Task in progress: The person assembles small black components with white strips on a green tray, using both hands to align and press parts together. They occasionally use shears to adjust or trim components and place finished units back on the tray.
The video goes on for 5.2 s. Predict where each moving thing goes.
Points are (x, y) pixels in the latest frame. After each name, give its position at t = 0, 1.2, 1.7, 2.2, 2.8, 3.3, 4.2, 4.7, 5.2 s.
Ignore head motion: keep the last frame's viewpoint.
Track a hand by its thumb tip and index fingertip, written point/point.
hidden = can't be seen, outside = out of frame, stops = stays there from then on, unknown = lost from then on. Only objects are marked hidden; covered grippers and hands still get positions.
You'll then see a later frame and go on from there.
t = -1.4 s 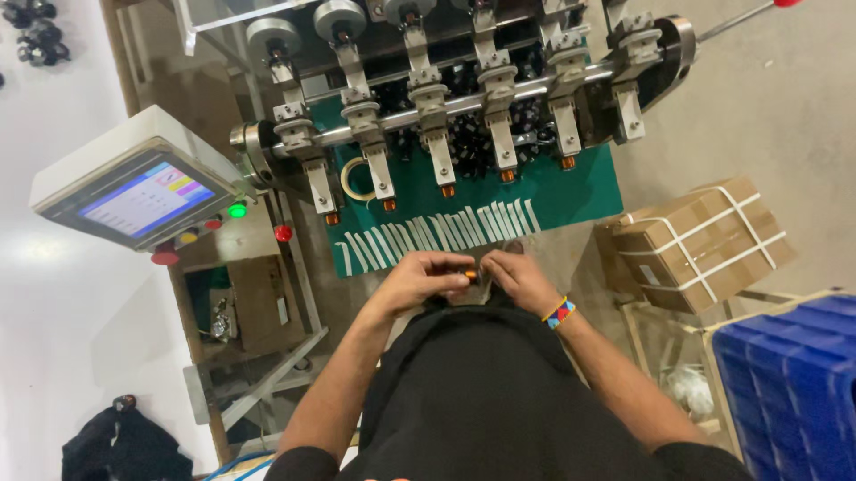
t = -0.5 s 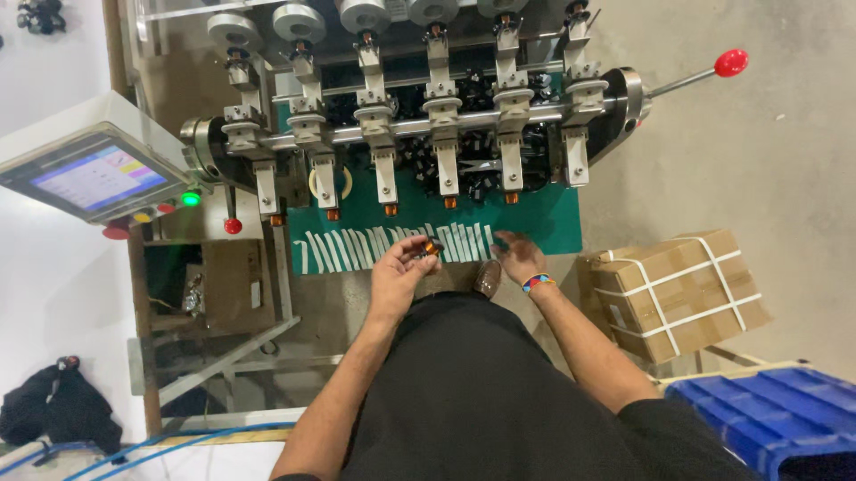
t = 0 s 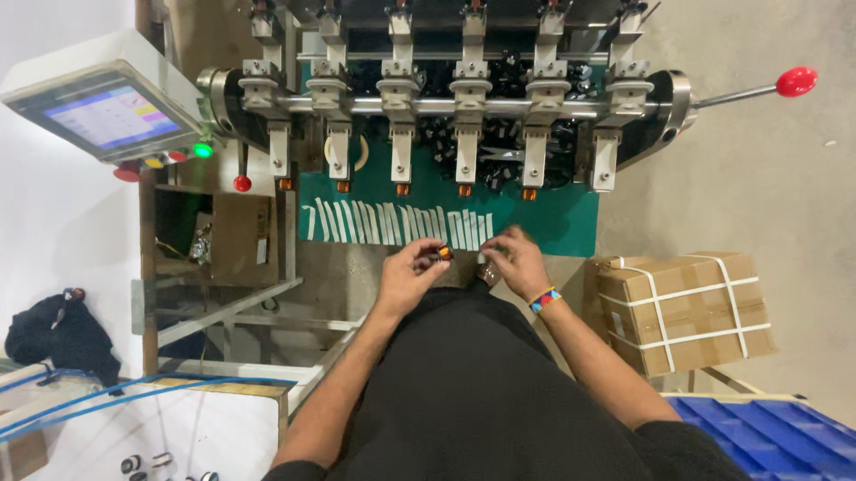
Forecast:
black bobbin with copper coil: (443, 253) (410, 276) (428, 256) (538, 248) (545, 233) (551, 221) stops
black bobbin with copper coil: (528, 194) (528, 194) (528, 194) (528, 194) (528, 194) (490, 253) (416, 251) (468, 233) (445, 256)
white tape strip: (481, 259) (425, 260) (429, 254) hidden hidden hidden hidden hidden hidden
left hand: (444, 265)/(439, 242) (403, 272)/(420, 258) (427, 273)/(432, 222) (529, 223)/(513, 192) (480, 216)/(478, 215) (470, 266)/(480, 239) (418, 258)/(431, 237) (463, 244)/(463, 222) (444, 270)/(438, 248)
right hand: (482, 249)/(483, 242) (434, 262)/(442, 245) (443, 250)/(444, 244) (530, 245)/(530, 237) (545, 230)/(543, 215) (502, 241)/(493, 267) (440, 264)/(436, 267) (461, 267)/(457, 274) (485, 214)/(485, 208)

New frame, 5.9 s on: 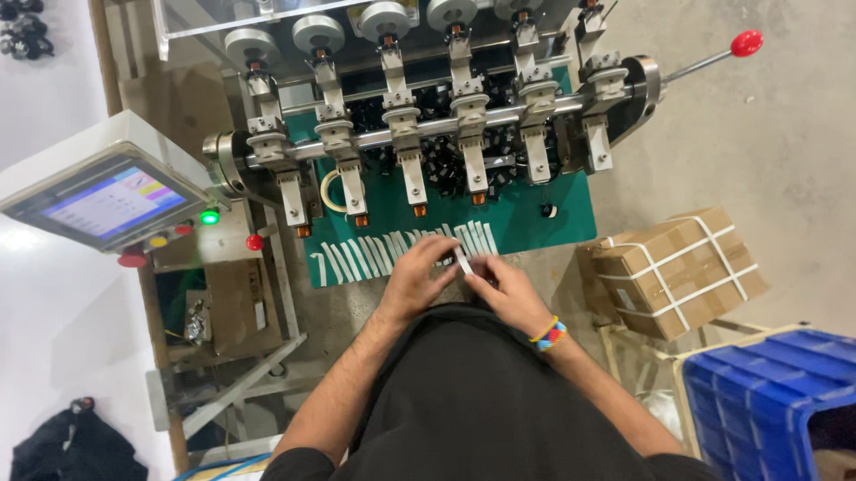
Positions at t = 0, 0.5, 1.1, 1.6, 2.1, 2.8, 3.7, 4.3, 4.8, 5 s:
black bobbin with copper coil: (453, 257) (452, 269) (488, 254) (537, 235) (533, 221) stops
black bobbin with copper coil: (479, 198) (479, 198) (479, 198) (479, 198) (479, 198) (462, 265) (470, 242) (456, 269) (471, 249) (460, 257)
white tape strip: (463, 261) (448, 272) (487, 256) hidden hidden hidden hidden hidden hidden hidden
white tape strip: (491, 238) (491, 238) (491, 238) (491, 238) (491, 238) (491, 238) (491, 238) (491, 242) (478, 247) (471, 272)
left hand: (454, 268)/(453, 241) (436, 267)/(452, 259) (477, 270)/(466, 221) (481, 197)/(457, 182) (441, 225)/(443, 224) (456, 284)/(462, 254) (470, 257)/(464, 231) (454, 282)/(440, 262) (468, 270)/(467, 233) (461, 267)/(462, 243)
right hand: (473, 279)/(472, 264) (466, 267)/(460, 260) (492, 245)/(491, 239) (526, 233)/(527, 228) (504, 244)/(499, 230) (469, 248)/(478, 277) (477, 271)/(482, 278) (482, 224)/(478, 217) (474, 253)/(467, 235) (473, 268)/(476, 251)

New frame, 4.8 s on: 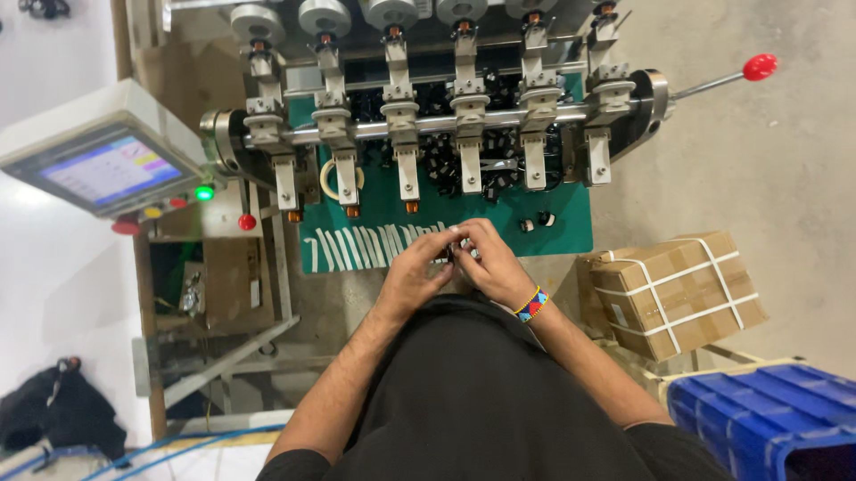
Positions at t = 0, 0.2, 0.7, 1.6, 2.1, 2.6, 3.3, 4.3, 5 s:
black bobbin with copper coil: (452, 249) (442, 254) (442, 259) (480, 258) (546, 229) stops
black bobbin with copper coil: (412, 206) (412, 206) (412, 206) (412, 206) (412, 206) (412, 206) (422, 271) (469, 239) (407, 260)
white tape strip: (464, 246) (454, 271) (439, 262) (481, 258) hidden hidden hidden hidden hidden
left hand: (452, 269)/(454, 231) (445, 265)/(448, 240) (431, 257)/(440, 250) (479, 260)/(464, 243) (400, 180)/(396, 175) (422, 237)/(428, 238) (425, 282)/(436, 254) (458, 253)/(451, 235) (418, 272)/(407, 253)
right hand: (459, 252)/(454, 233) (458, 267)/(463, 250) (458, 258)/(457, 253) (486, 265)/(479, 247) (545, 225)/(550, 212) (421, 208)/(409, 214) (446, 251)/(443, 279) (463, 274)/(465, 289) (459, 243)/(461, 239)

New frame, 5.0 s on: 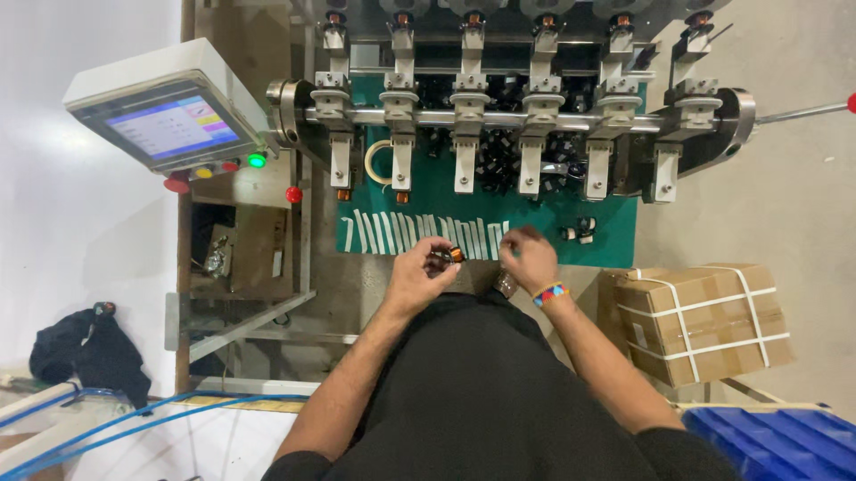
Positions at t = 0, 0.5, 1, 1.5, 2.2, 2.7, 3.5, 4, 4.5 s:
black bobbin with copper coil: (453, 254) (471, 251) (489, 252) (522, 247) (541, 248) (544, 224) stops
black bobbin with copper coil: (401, 198) (401, 198) (401, 198) (401, 198) (401, 198) (401, 198) (439, 255) (493, 266) (500, 245)
white tape strip: (506, 238) (480, 257) (483, 256) (511, 247) hidden hidden hidden hidden hidden
left hand: (456, 267)/(447, 246) (470, 264)/(478, 240) (470, 251)/(483, 242) (509, 259)/(506, 238) (432, 189)/(420, 183) (372, 209)/(374, 211) (431, 265)/(439, 239) (484, 272)/(495, 252) (495, 259)/(487, 237)
right hand: (500, 242)/(502, 238) (483, 274)/(487, 259) (504, 252)/(502, 245) (525, 260)/(531, 227) (528, 250)/(537, 235) (476, 246)/(481, 227) (446, 238)/(452, 270) (501, 258)/(500, 270) (498, 282)/(496, 295)

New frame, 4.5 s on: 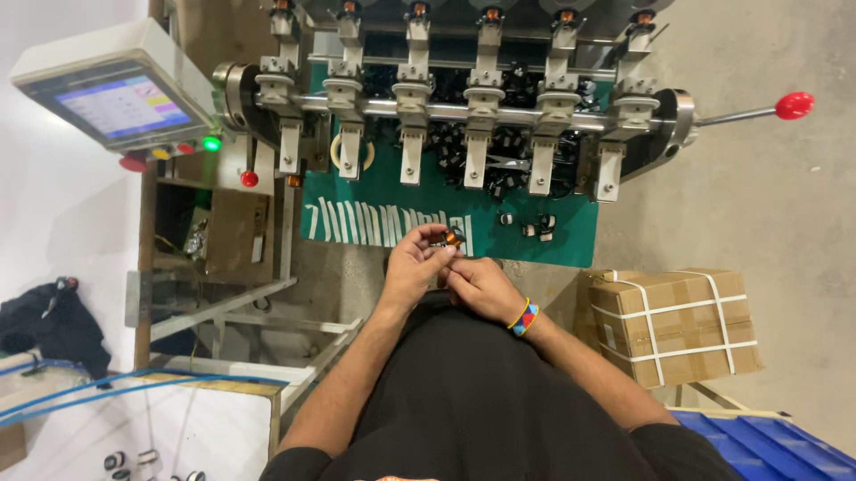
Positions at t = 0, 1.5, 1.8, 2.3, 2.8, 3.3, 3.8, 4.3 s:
black bobbin with copper coil: (453, 237) (416, 251) (427, 242) (466, 255) (478, 253) (495, 228) stops
white tape strip: (469, 235) (417, 254) (436, 242) hidden hidden hidden hidden hidden
left hand: (448, 250)/(443, 228) (407, 247)/(419, 240) (426, 257)/(435, 224) (462, 270)/(468, 233) (438, 235)/(430, 231) (279, 170)/(279, 167) (327, 173)/(327, 166) (336, 207)/(345, 209)
right hand: (448, 273)/(447, 286) (437, 258)/(436, 253) (460, 235)/(460, 229) (474, 247)/(476, 243) (473, 261)/(482, 247) (422, 240)/(428, 227) (351, 254)/(355, 244) (328, 187)/(326, 188)

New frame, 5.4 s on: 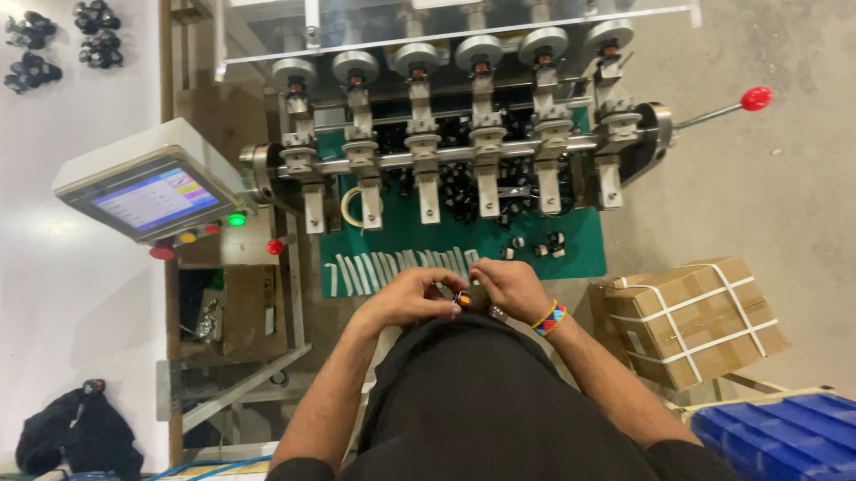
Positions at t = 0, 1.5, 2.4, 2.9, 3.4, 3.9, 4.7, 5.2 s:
black bobbin with copper coil: (461, 299) (406, 281) (446, 259) (507, 279) (534, 290) (520, 290) hidden hidden
white tape strip: (475, 257) (466, 269) (455, 274) (488, 286) (517, 296) (514, 294) hidden hidden
left hand: (453, 304)/(460, 283) (420, 294)/(414, 274) (444, 276)/(446, 250) (475, 285)/(481, 271) (511, 311)/(500, 259) (506, 295)/(486, 273) (475, 245)/(474, 215) (465, 235)/(473, 216)
right hand: (473, 272)/(473, 273) (461, 287)/(465, 274) (486, 280)/(473, 292) (509, 279)/(509, 274) (516, 285)/(512, 281) (515, 297)/(519, 290) (536, 353)/(540, 357) (535, 355)/(535, 358)

